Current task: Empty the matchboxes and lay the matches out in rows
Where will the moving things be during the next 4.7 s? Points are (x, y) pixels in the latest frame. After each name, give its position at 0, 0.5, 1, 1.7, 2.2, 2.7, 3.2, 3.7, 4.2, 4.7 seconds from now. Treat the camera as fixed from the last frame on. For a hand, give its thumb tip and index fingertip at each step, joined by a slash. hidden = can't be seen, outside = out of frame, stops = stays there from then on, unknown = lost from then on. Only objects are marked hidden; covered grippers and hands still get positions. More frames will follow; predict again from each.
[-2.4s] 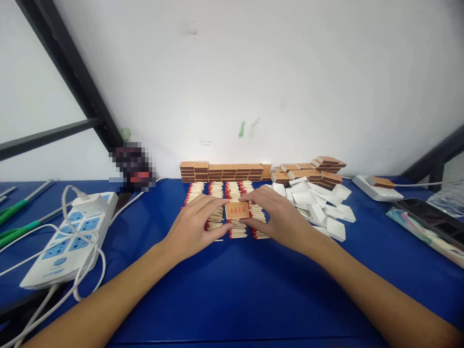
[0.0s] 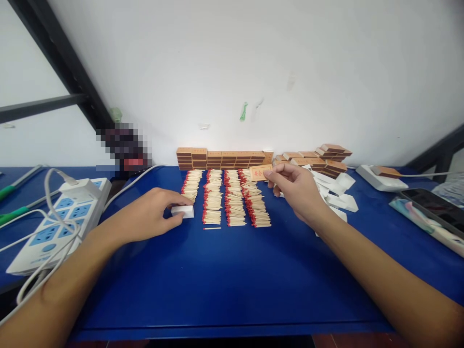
orange matchbox sleeve: (261, 173) (261, 174) (261, 174) (260, 174) (260, 175) (259, 175) (259, 175) (257, 176) (229, 150) (213, 151)
white matchbox tray: (183, 212) (184, 210) (185, 211) (184, 208) (181, 205) (181, 254) (168, 236) (169, 236) (181, 250) (173, 232)
left hand: (183, 213)/(196, 208) (189, 201)/(189, 199) (194, 213)/(189, 202) (191, 216)/(187, 204) (186, 213)/(187, 200) (179, 264)/(200, 240) (170, 243)/(182, 226) (172, 241)/(182, 229) (179, 262)/(201, 245) (166, 238)/(196, 225)
right hand: (261, 171)/(271, 178) (262, 172)/(271, 179) (261, 173)/(270, 180) (261, 173)/(270, 181) (261, 173)/(270, 180) (261, 174)/(269, 180) (260, 174)/(269, 181) (259, 174)/(267, 182) (230, 146)/(236, 157) (216, 146)/(222, 155)

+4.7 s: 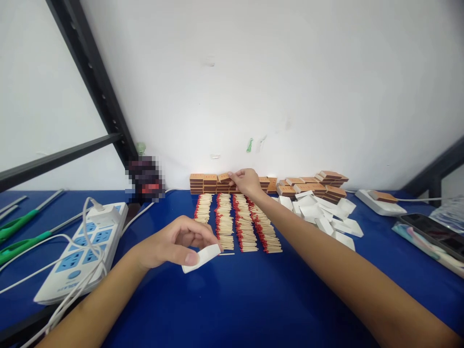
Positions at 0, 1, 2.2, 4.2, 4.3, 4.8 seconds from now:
orange matchbox sleeve: hidden hidden hidden (293, 175) (303, 185) (302, 214)
left hand: (200, 265)/(220, 251) (204, 261)/(221, 249) (220, 223)/(224, 223) (218, 224)/(220, 220) (219, 225)/(220, 220) (225, 233)/(225, 227)
right hand: (227, 173)/(232, 180) (212, 178)/(215, 176) (291, 203)/(292, 206) (288, 187)/(300, 185) (294, 201)/(312, 197) (290, 230)/(311, 222)

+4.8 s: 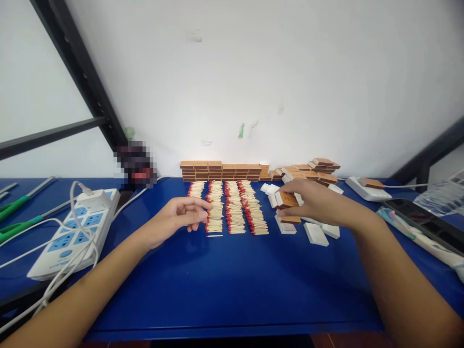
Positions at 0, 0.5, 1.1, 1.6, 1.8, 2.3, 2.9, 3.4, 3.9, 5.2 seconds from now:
orange matchbox sleeve: (288, 198) (272, 231) (236, 235) (223, 213) (227, 215) (244, 197) stops
white matchbox tray: (278, 198) (261, 233) (226, 236) (208, 216) (212, 218) (185, 236) (185, 240) hidden hidden (184, 227)
orange matchbox sleeve: (283, 205) (264, 245) stops
bunch of red-tipped matches: hidden hidden hidden (208, 216) (212, 218) (186, 235) (186, 239) hidden hidden hidden
left hand: (210, 215)/(212, 211) (223, 239)/(220, 233) (232, 246)/(233, 225) (220, 225)/(217, 206) (221, 229)/(218, 208) (190, 246)/(185, 238) (189, 247)/(189, 241) unknown
right hand: (275, 214)/(296, 206) (268, 252)/(273, 239) (230, 245)/(220, 220) (229, 226)/(234, 222) (231, 219)/(240, 226) (247, 195)/(256, 205) stops

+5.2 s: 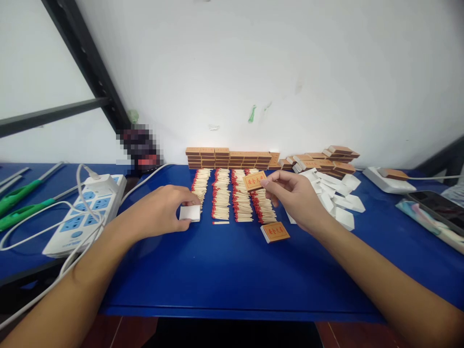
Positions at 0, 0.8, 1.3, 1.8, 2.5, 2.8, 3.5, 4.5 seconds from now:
white matchbox tray: (190, 213) (184, 227) hidden hidden (165, 319) (160, 286) (114, 304) (163, 250)
red-tipped match: hidden hidden (185, 280) (185, 280) (185, 280) (185, 280) (185, 280) (176, 244)
left hand: (188, 219)/(200, 208) (177, 233)/(192, 225) unknown

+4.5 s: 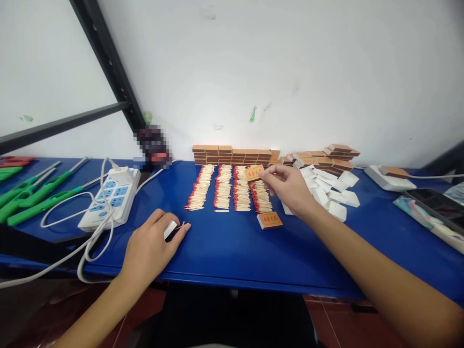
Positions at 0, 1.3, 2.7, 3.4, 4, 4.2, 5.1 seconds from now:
orange matchbox sleeve: (254, 173) (254, 172) (254, 173) (255, 172) (268, 157) (259, 149) (236, 146)
white matchbox tray: (170, 230) (180, 206) (188, 212) (213, 207) (200, 171) (203, 173) (192, 165)
red-tipped match: (181, 225) (195, 214) stops
left hand: (185, 224)/(177, 228) (195, 201)/(192, 202) (182, 211)/(192, 207) (217, 207)/(213, 203) (207, 156)/(209, 165) (204, 158)/(209, 167) (192, 151)/(197, 155)
right hand: (257, 172)/(263, 180) (257, 172)/(264, 179) (257, 172)/(263, 180) (257, 171)/(265, 179) (272, 156)/(275, 167) (260, 147)/(266, 155) (238, 146)/(244, 151)

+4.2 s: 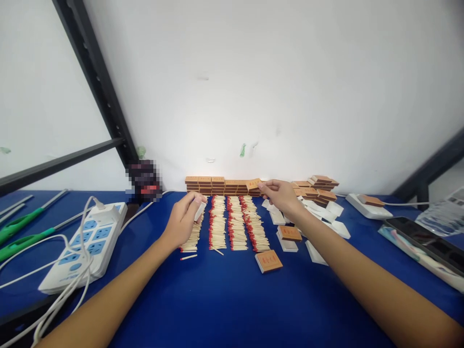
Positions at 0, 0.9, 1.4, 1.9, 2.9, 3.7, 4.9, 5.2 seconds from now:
orange matchbox sleeve: (253, 184) (231, 179) stops
white matchbox tray: (199, 211) (188, 201) (219, 224) hidden hidden hidden hidden hidden
orange matchbox sleeve: (269, 261) (269, 261) (269, 261) (269, 261) (269, 260) (241, 230) (254, 213) (254, 212)
white matchbox tray: (259, 264) (259, 264) (259, 264) (259, 264) (259, 262) (231, 232) (182, 202) (182, 202)
left hand: (201, 195)/(205, 203) (188, 187)/(192, 189) (216, 209)/(217, 200) (227, 221)/(225, 206) (231, 233)/(228, 228) (237, 241)/(236, 226) (184, 206)/(182, 201) (187, 206)/(187, 199)
right hand: (254, 181)/(259, 188) (232, 179)/(238, 182) (219, 215)/(219, 218) (302, 194)/(308, 194) (283, 271)/(274, 251) (249, 240)/(250, 228) (253, 207)/(264, 217) (254, 206)/(264, 217)

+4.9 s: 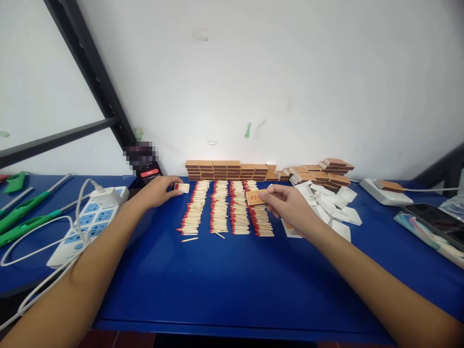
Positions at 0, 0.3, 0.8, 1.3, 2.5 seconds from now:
left hand: (184, 191)/(182, 187) (188, 191)/(187, 184) (185, 185)/(190, 183) (188, 177)/(190, 179) (190, 186)/(189, 181)

